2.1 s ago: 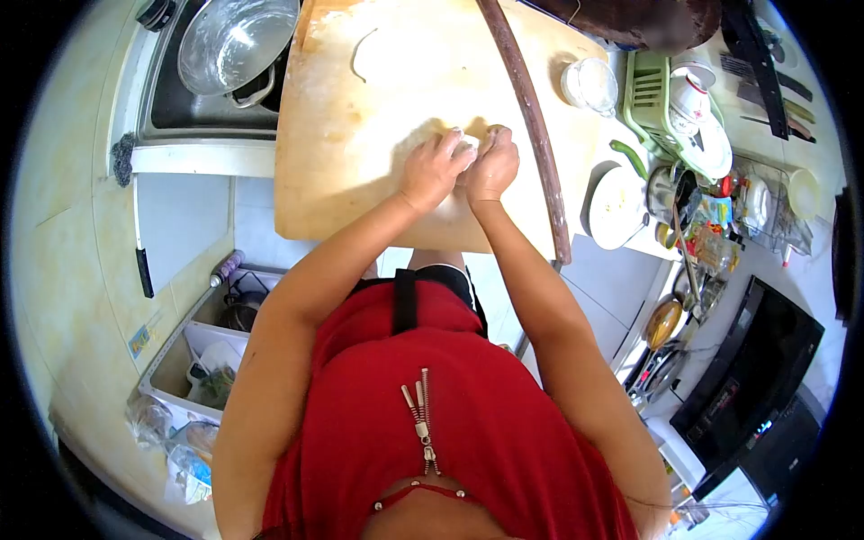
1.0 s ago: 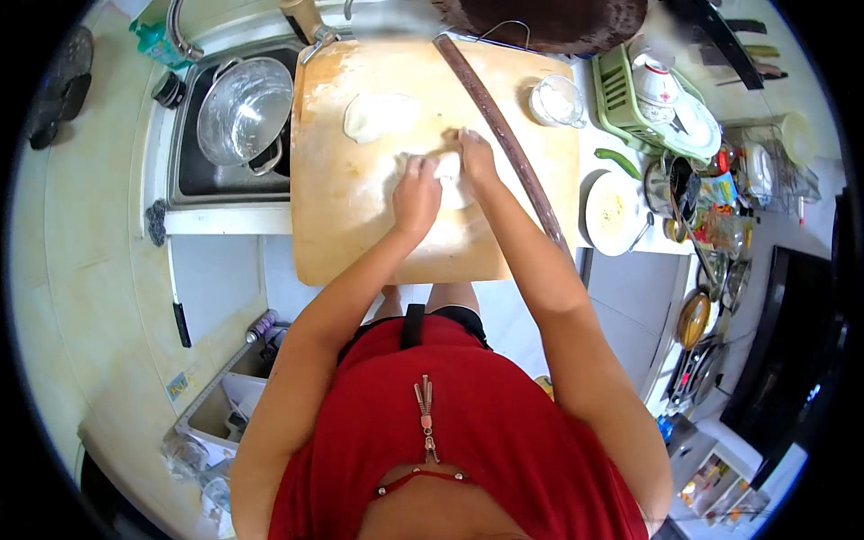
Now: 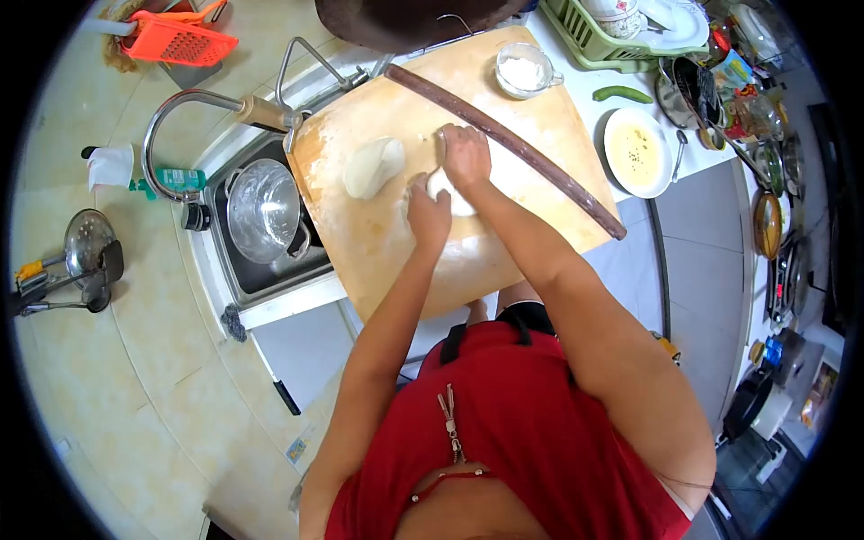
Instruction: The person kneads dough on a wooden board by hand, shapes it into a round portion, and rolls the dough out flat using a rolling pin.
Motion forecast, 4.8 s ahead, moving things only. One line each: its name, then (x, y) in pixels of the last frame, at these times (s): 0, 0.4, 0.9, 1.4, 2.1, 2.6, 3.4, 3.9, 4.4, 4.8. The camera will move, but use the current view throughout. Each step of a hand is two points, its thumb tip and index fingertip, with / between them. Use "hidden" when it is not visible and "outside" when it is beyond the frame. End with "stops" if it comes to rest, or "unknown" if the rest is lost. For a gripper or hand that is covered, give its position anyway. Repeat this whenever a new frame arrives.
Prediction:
white dough portion: (451, 190) (439, 201) (434, 205) (435, 207) (388, 117) stops
white dough portion: (373, 166) (373, 166) (373, 166) (376, 159) (399, 225) (443, 205) (440, 208) (441, 211) (462, 220) (447, 196)
left hand: (440, 193)/(433, 181) (468, 217)/(457, 196) (489, 189)/(471, 153) (383, 169)/(357, 147) (405, 249)/(381, 227) (430, 236)/(414, 221) (434, 230)/(411, 223) (437, 227)/(408, 221) (446, 233)/(446, 219) (442, 208)/(422, 197)
right hand: (442, 137)/(447, 139) (522, 167)/(518, 164) (514, 205)/(511, 199) (439, 214)/(453, 203) (421, 149)/(428, 146) (469, 186)/(457, 188) (426, 170)/(427, 168) (433, 165)/(431, 157) (460, 198)/(462, 196) (432, 155)/(439, 158)

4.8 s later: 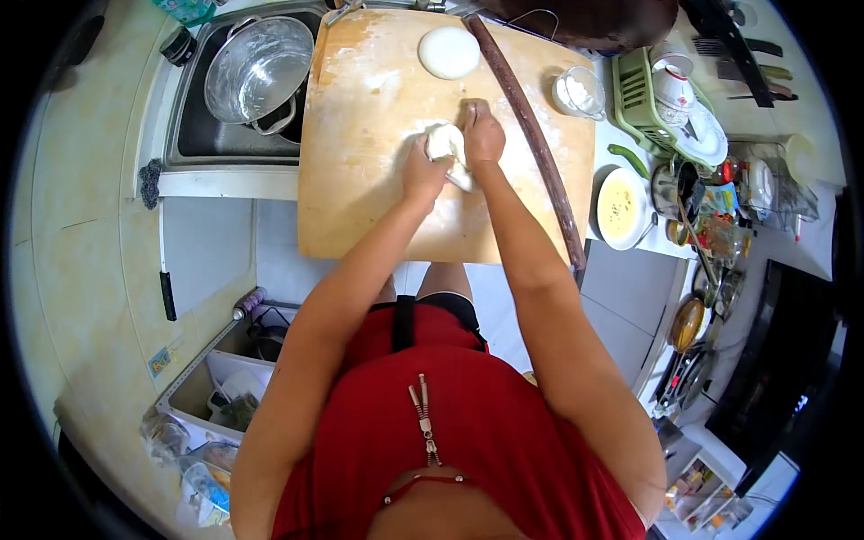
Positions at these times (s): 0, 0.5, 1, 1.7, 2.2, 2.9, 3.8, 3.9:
white dough portion: (450, 153) (441, 165) (458, 190) (454, 186) (442, 153) (439, 152) (464, 186) (462, 183)
left hand: (452, 158)/(434, 138) (434, 167)/(417, 149) (453, 188)/(464, 176) (447, 184)/(454, 174) (443, 155)/(421, 139) (444, 162)/(424, 144) (451, 188)/(461, 170) (450, 190)/(460, 173)
right hand: (470, 107)/(470, 114) (465, 118)/(468, 119) (474, 161)/(473, 162) (474, 160)/(471, 161) (457, 108)/(456, 114) (452, 105)/(454, 111) (484, 151)/(480, 158) (482, 157)/(481, 159)

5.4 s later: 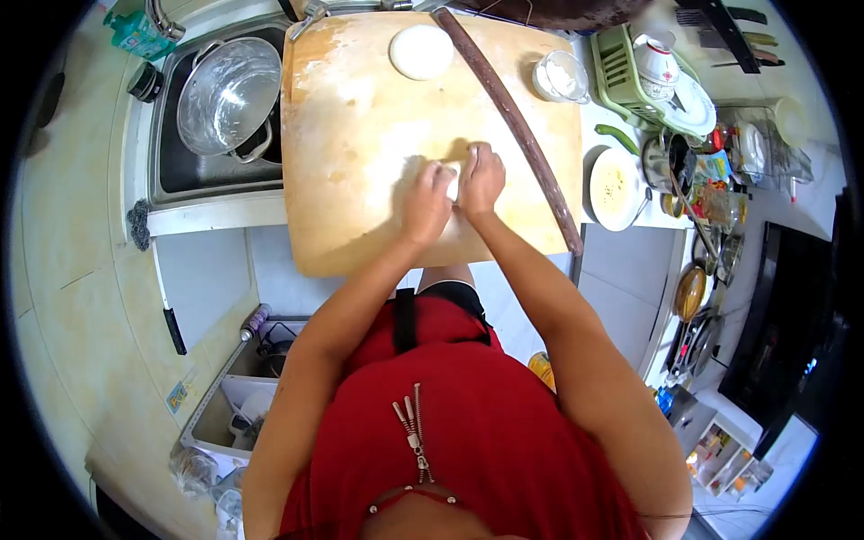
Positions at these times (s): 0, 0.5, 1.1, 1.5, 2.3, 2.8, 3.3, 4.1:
white dough portion: (451, 182) (447, 166) (432, 144) (413, 171) (402, 154) (419, 169) (388, 142) (401, 151)
left hand: (441, 193)/(450, 173) (439, 176)/(439, 153) (435, 144)/(418, 132) (409, 179)/(403, 163) (401, 163)/(385, 148) (409, 178)/(410, 159) (390, 150)/(369, 138) (392, 156)/(381, 134)
right hand: (469, 151)/(471, 150) (459, 118)/(447, 126) (448, 89)/(452, 99) (422, 137)/(422, 134) (424, 108)/(428, 111) (427, 137)/(422, 145) (385, 93)/(394, 101) (404, 103)/(398, 117)

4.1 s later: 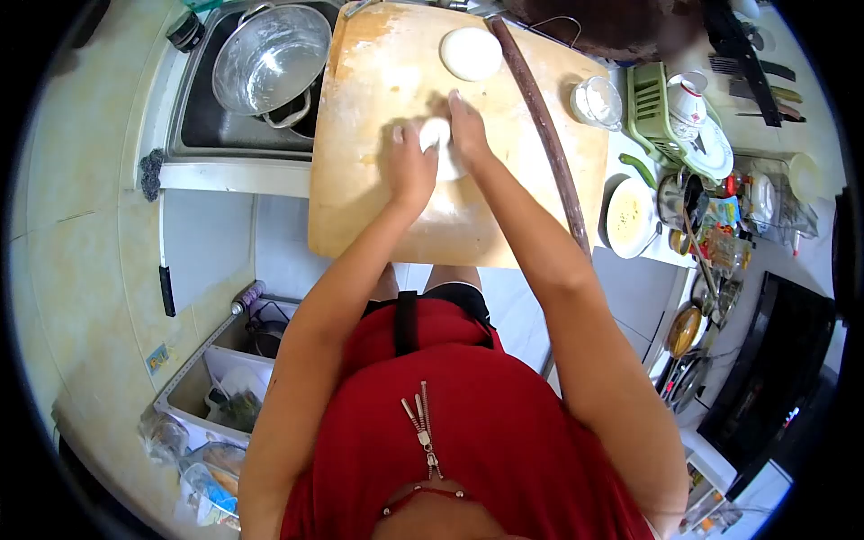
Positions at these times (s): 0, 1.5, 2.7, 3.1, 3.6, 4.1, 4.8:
white dough portion: (439, 144) (448, 166) (435, 146) (434, 151) (452, 173) (449, 155) (452, 161)
left hand: (429, 148)/(423, 124) (430, 169)/(435, 147) (440, 159)/(417, 141) (432, 163)/(421, 143) (447, 174)/(456, 159) (440, 155)/(432, 134) (442, 164)/(443, 146)
right hand: (450, 99)/(440, 111) (460, 130)/(450, 138) (447, 103)/(447, 108) (456, 115)/(461, 118) (476, 145)/(472, 152) (467, 114)/(446, 123) (475, 131)/(460, 141)

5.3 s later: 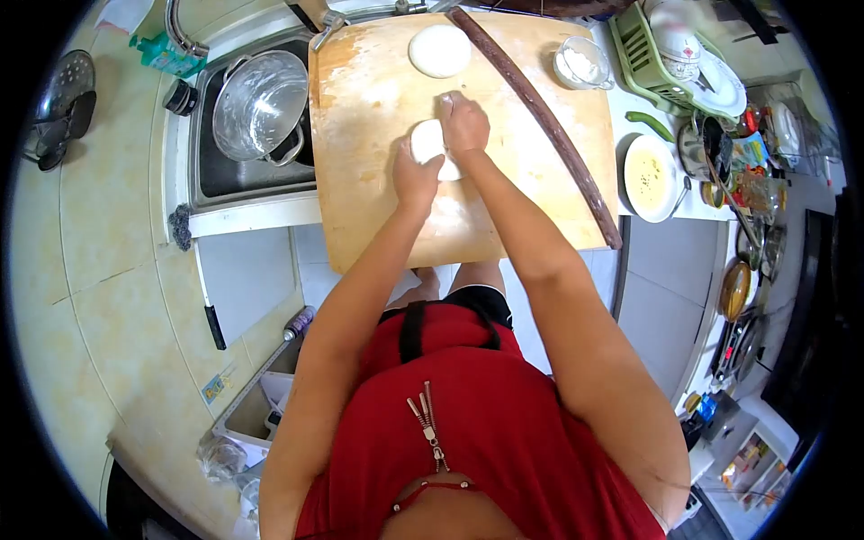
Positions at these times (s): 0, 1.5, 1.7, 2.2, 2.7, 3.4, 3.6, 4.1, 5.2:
white dough portion: (433, 146) (448, 168) (431, 154) (444, 170) (448, 161) (442, 165) (427, 153) (431, 163) (443, 168)
left hand: (442, 151)/(421, 141) (441, 174)/(447, 159) (434, 161)/(415, 142) (438, 176)/(438, 153) (434, 169)/(439, 151) (436, 171)/(433, 151) (426, 164)/(408, 150) (427, 166)/(410, 152) (441, 176)/(433, 155)
right hand: (443, 99)/(446, 106) (458, 141)/(455, 145) (445, 109)/(449, 111) (453, 139)/(455, 139) (458, 133)/(453, 141) (454, 142)/(456, 140) (438, 108)/(443, 108) (447, 126)/(449, 121) (454, 138)/(455, 136)

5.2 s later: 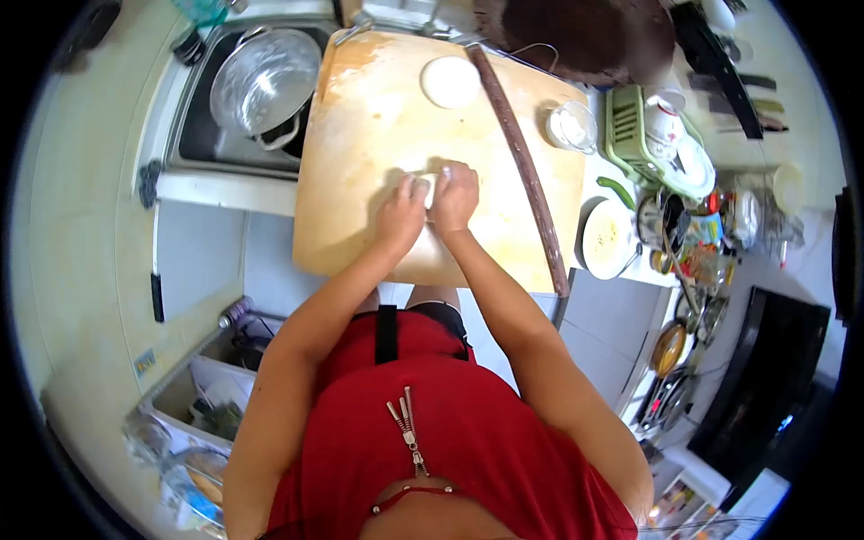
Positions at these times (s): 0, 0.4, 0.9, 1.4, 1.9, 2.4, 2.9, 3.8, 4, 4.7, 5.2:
white dough portion: (427, 193) (425, 177) (423, 166) (422, 159) (427, 168) (430, 166) (437, 186) (434, 193) (435, 207) (442, 199) (432, 178)
left hand: (421, 200)/(420, 178) (419, 187)/(421, 165) (421, 179)/(420, 152) (422, 167)/(417, 147) (433, 172)/(419, 152) (429, 175)/(427, 153) (388, 183)/(381, 168) (422, 197)/(408, 180) (425, 203)/(422, 178) (424, 207)/(436, 187) (433, 180)/(416, 163)
right hand: (445, 168)/(445, 166) (442, 147)/(433, 150) (433, 138)/(426, 145) (440, 130)/(435, 137) (444, 128)/(442, 133) (448, 134)/(447, 131) (492, 198)/(492, 188) (469, 185)/(462, 179) (468, 178)/(462, 172) (463, 170)/(455, 168) (442, 134)/(441, 133)

